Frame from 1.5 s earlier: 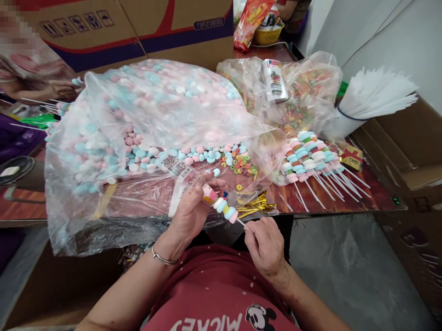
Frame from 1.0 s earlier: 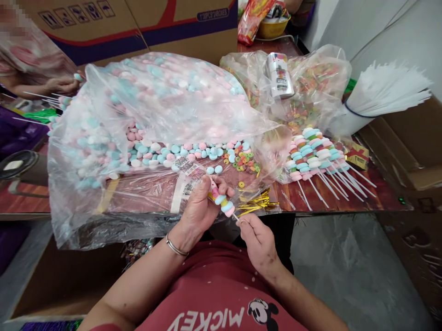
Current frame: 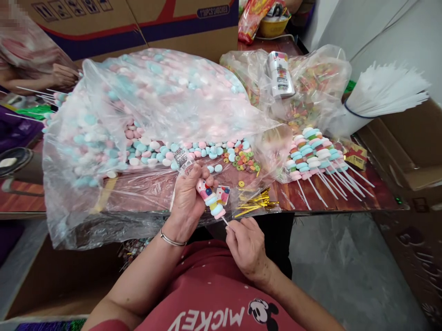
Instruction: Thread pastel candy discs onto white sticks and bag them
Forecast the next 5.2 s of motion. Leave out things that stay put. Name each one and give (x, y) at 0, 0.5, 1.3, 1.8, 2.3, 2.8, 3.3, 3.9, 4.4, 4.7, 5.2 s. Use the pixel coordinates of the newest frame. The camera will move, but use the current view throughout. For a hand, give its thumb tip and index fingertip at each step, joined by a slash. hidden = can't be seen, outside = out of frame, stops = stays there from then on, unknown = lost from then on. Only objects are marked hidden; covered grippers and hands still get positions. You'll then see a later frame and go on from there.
pastel candy skewer with pink end: (211, 199) (214, 196) (212, 193) (212, 187) (199, 177) (192, 172) (212, 178) (180, 242) (209, 227) (225, 218) (215, 222)
clear printed candy sleeve: (197, 178) (206, 177) (203, 178) (210, 183) (198, 175) (190, 169) (210, 176) (178, 243) (207, 227) (223, 218) (214, 224)
left hand: (205, 164)/(202, 167) (222, 176)/(220, 176) (221, 170)/(216, 173) (229, 183)/(224, 191) (221, 181)/(226, 186) (218, 185)/(224, 197) (229, 223)/(235, 228) (205, 240)/(208, 241) (216, 232)/(218, 233) (214, 222)/(218, 228) (227, 212)/(223, 221)
right hand: (233, 227)/(227, 233) (228, 222)/(224, 230) (229, 220)/(225, 227) (228, 212)/(226, 220) (225, 211)/(220, 218) (228, 204)/(226, 192) (222, 191)/(221, 197) (204, 230)/(212, 237) (225, 230)/(231, 237) (257, 207)/(252, 210) (284, 194)/(282, 203)

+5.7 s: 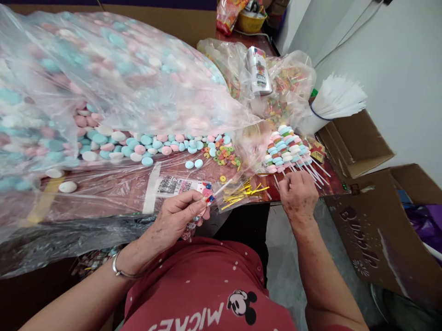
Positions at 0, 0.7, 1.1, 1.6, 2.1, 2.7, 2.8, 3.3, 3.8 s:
pastel candy skewer with pink end: (198, 216) (205, 214) (204, 215) (206, 210) (211, 211) (210, 211) (209, 212) (194, 230) hidden
clear printed candy sleeve: (197, 218) (204, 217) (203, 218) (204, 214) (209, 215) (209, 215) (208, 215) (191, 231) hidden
gold twist tie: hidden (213, 196) (209, 193) (207, 189) (214, 195) (212, 191) (212, 191) hidden hidden
left hand: (208, 203)/(204, 212) (217, 198)/(212, 202) (218, 197)/(214, 201) (215, 192)/(212, 196) (220, 196)/(214, 200) (220, 193)/(215, 196) (220, 193)/(216, 196) (219, 223)/(216, 225) (212, 213)/(214, 215)
right hand: (288, 178)/(282, 183) (233, 200)/(233, 210) (222, 201)/(218, 205) (268, 180)/(262, 179) (238, 193)/(232, 200) (240, 196)/(233, 185) (229, 198)/(219, 193) (217, 220)/(215, 220) (218, 204)/(217, 209)

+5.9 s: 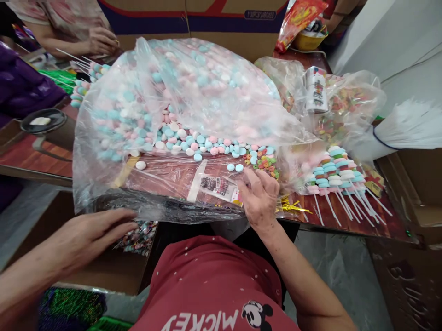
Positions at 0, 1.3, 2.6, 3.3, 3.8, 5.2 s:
clear printed candy sleeve: (221, 188) (233, 206) (240, 209) (227, 205) (228, 205) (220, 208)
pastel candy skewer with white end: hidden hidden hidden (272, 198) (276, 203) (257, 206)
left hand: (130, 227)/(133, 218) (235, 202)/(229, 212) (238, 207)/(238, 211) (228, 203)/(228, 208) (227, 206)/(225, 211) (228, 208)/(220, 212)
right hand: (241, 185)/(237, 184) (247, 200)/(246, 204) (371, 196)/(359, 195) (315, 210)/(309, 202) (319, 212)/(313, 204) (297, 211)/(292, 220)

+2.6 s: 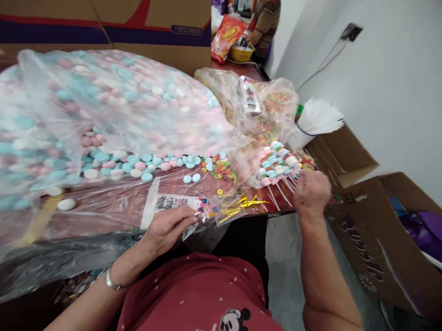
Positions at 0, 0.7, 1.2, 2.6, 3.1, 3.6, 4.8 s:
clear printed candy sleeve: (197, 219) (185, 218) (188, 218) (177, 224) (174, 227) (172, 239) (150, 192)
pastel candy skewer with white end: hidden (227, 199) (231, 202) (217, 209) (209, 213) (199, 229) (182, 205)
left hand: (196, 217)/(198, 220) (186, 215)/(189, 220) (187, 219)/(188, 224) (186, 220)/(181, 227) (191, 229)/(187, 227) (207, 244)/(203, 237) (125, 177)/(149, 168)
right hand: (304, 175)/(299, 176) (264, 199)/(254, 194) (267, 200)/(259, 195) (250, 204)/(249, 214) (242, 205)/(239, 215) (229, 216)/(231, 225) (215, 225)/(210, 233)

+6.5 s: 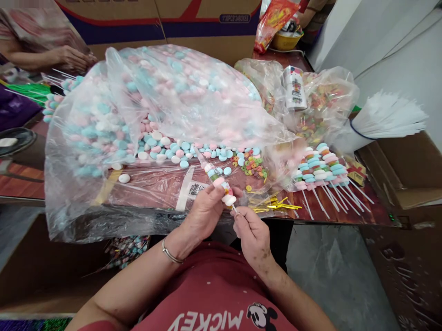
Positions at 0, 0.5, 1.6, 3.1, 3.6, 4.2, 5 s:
clear printed candy sleeve: (216, 179) (206, 186) (208, 189) (210, 189) (208, 185) (211, 176) hidden
pastel candy skewer with white end: (220, 184) (215, 194) (212, 193) (210, 190) (207, 183) (211, 175) hidden
left hand: (226, 182)/(228, 185) (211, 159)/(205, 171) (212, 159)/(210, 169) (215, 167)/(211, 179) (221, 174)/(216, 183) (230, 191)/(229, 205) (226, 221)/(233, 212)
right hand: (236, 213)/(229, 220) (239, 219)/(232, 217) (228, 215)/(222, 223) (229, 213)/(224, 219) (227, 212)/(223, 217) (237, 202)/(236, 194) (214, 223)/(213, 223)

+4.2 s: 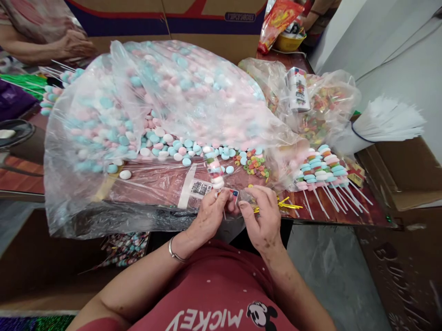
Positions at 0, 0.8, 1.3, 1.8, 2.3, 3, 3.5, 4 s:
clear printed candy sleeve: (215, 175) hidden hidden (208, 242) (251, 222) (234, 223) (244, 226) (237, 226)
pastel candy skewer with white end: (215, 174) hidden hidden (209, 241) (253, 222) (236, 222) (246, 223) (239, 224)
left hand: (234, 190)/(233, 204) (230, 219)/(237, 210) (237, 231)/(225, 241) (242, 229)/(225, 243) (239, 224)/(241, 232) (246, 213)/(242, 219) (257, 213)/(253, 214) (249, 213)/(243, 219)
right hand: (242, 201)/(240, 193) (217, 222)/(216, 221) (235, 223)/(235, 230) (241, 231)/(235, 224) (276, 222)/(267, 215) (314, 197)/(304, 201) (264, 212)/(255, 214) (250, 224)/(243, 220)

